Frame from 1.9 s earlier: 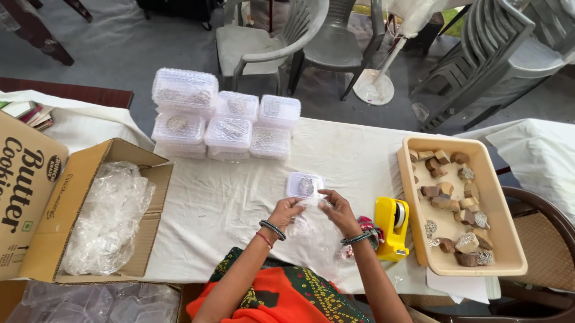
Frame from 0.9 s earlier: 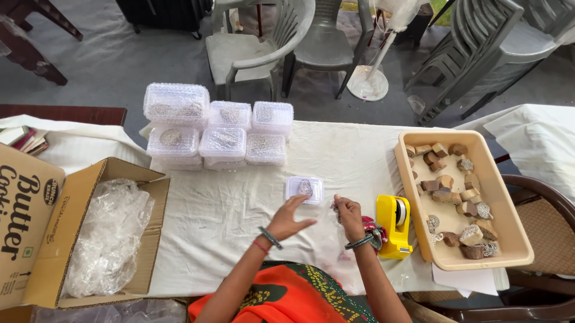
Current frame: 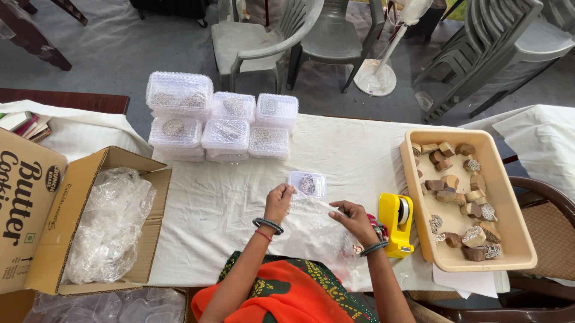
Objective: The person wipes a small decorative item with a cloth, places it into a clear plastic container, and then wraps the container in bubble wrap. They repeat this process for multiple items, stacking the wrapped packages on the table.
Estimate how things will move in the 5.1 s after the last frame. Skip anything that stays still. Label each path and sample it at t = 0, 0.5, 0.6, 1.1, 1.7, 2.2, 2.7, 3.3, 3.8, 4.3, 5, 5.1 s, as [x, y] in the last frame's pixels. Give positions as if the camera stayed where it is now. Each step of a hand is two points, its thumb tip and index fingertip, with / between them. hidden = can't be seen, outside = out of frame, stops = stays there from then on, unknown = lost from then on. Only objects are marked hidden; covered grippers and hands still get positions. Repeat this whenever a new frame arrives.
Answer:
clear bubble wrap sheet: [316, 230] [326, 220] [318, 221] [320, 221] [311, 239] [317, 237] [315, 235] [309, 231] [306, 219] [324, 218] [327, 208] [323, 203]
left hand: [291, 187]/[294, 195] [308, 217]/[313, 214] [305, 207]/[311, 209] [296, 200]/[297, 207] [298, 213]/[303, 210] [298, 207]/[302, 203] [306, 214]/[304, 215] [277, 198]/[282, 202] [282, 190]/[281, 192] [302, 213]/[290, 184] [288, 181]/[288, 185] [285, 173]/[292, 181]
right hand: [330, 214]/[330, 208] [338, 188]/[339, 193] [338, 189]/[338, 193] [340, 194]/[341, 199] [362, 221]/[347, 227] [317, 215]/[316, 217] [318, 213]/[315, 217] [321, 218]/[324, 204] [324, 207]/[322, 205] [343, 190]/[339, 195] [368, 186]/[366, 183] [364, 181]/[362, 179]

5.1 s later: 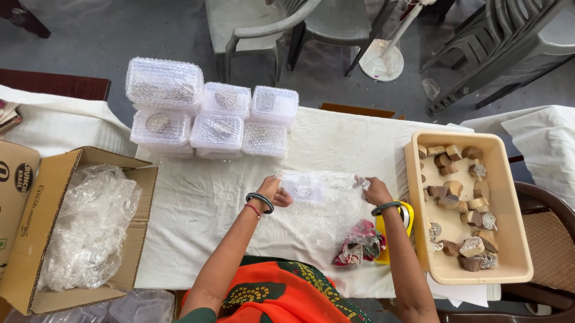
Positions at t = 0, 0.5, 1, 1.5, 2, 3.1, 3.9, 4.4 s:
clear bubble wrap sheet: [319, 208] [312, 185] [299, 218] [298, 213] [305, 220] [329, 220] [301, 206] [302, 195]
left hand: [280, 176]/[287, 184] [284, 183]/[289, 163] [272, 250]/[276, 226] [278, 202]/[264, 197] [281, 215]/[279, 213] [286, 203]/[283, 200] [276, 177]/[282, 172] [274, 175]/[275, 171]
right hand: [362, 186]/[360, 183] [351, 177]/[347, 163] [334, 242]/[324, 227] [318, 202]/[331, 176] [328, 188]/[331, 186] [330, 183]/[334, 182] [330, 177]/[335, 180] [331, 184]/[340, 170]

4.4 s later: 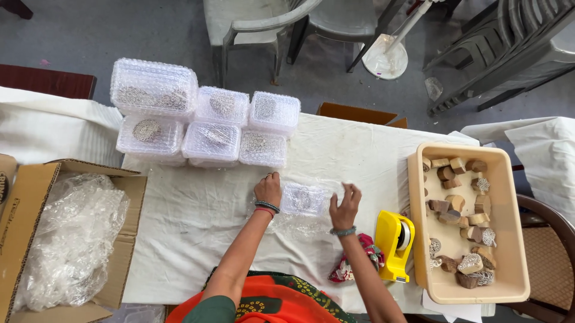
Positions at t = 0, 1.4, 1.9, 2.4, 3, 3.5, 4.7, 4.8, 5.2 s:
small clear plastic container with carved block: [303, 200] [303, 200] [303, 200] [302, 204] [297, 233] [297, 233] [296, 232] [296, 231] [299, 226]
clear bubble wrap sheet: [304, 206] [302, 197] [304, 199] [303, 206] [302, 237] stops
left hand: [275, 182]/[276, 178] [303, 206]/[298, 173] [296, 212]/[295, 175] [281, 219]/[293, 179] [271, 220]/[252, 208] [271, 232]/[269, 205] [280, 261]/[297, 225] [284, 271]/[300, 228] [296, 230]/[292, 227]
right hand: [335, 194]/[344, 182] [327, 169]/[327, 170] [317, 193]/[325, 175] [308, 223]/[317, 185] [349, 216]/[356, 214] [336, 242]/[346, 224] [305, 247]/[304, 243] [306, 244]/[306, 240] [304, 263]/[315, 247]

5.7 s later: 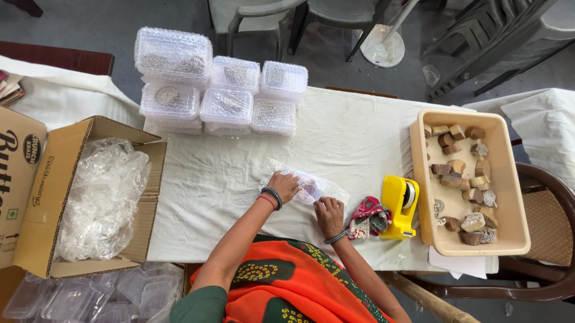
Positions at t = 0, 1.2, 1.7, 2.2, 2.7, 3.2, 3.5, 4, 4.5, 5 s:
clear bubble wrap sheet: [309, 191] [305, 185] stops
left hand: [300, 188]/[295, 185] [300, 185]/[297, 178] [297, 184]/[297, 180] [298, 183]/[294, 182] [298, 179]/[296, 170] [300, 180]/[294, 167] [289, 184]/[293, 175] [276, 203]/[265, 160] [282, 179]/[282, 175] [265, 187]/[270, 185]
right hand: [315, 207]/[315, 201] [319, 183]/[322, 181] [316, 178]/[322, 174] [340, 169]/[338, 169] [300, 183]/[304, 182] [300, 179]/[304, 179] [298, 178]/[306, 172] [301, 180]/[298, 172] [300, 180]/[297, 170] [302, 183]/[295, 178]

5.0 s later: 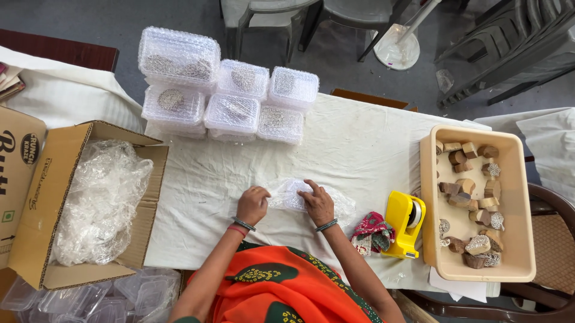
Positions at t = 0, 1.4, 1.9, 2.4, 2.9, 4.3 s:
left hand: [266, 201]/[272, 199] [278, 190]/[273, 188] [272, 186]/[270, 190] [283, 211]/[274, 192] [277, 196]/[272, 181] [279, 207]/[274, 182]
right hand: [305, 198]/[298, 193] [306, 199]/[290, 189] [302, 197]/[308, 186] [309, 210]/[312, 205] [292, 200]/[311, 182] [302, 215]/[303, 177]

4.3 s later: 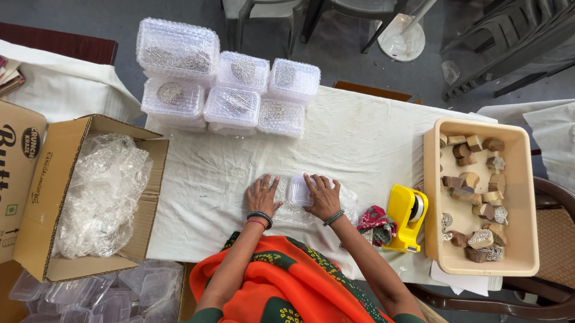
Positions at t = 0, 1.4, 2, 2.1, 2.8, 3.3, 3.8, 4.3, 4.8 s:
left hand: [281, 203]/[277, 178] [285, 200]/[287, 196] [298, 211]/[305, 188] [298, 213]/[306, 189] [315, 223]/[303, 192] [299, 203]/[303, 202] [294, 199]/[302, 195] [296, 198]/[310, 191] [298, 198]/[312, 194]
right hand: [305, 211]/[306, 173] [309, 196]/[323, 179] [325, 208]/[326, 201] [320, 232]/[322, 220] [316, 205]/[315, 200] [316, 202]/[318, 201] [313, 196]/[318, 195] [319, 195]/[318, 192] [316, 189]/[318, 187]

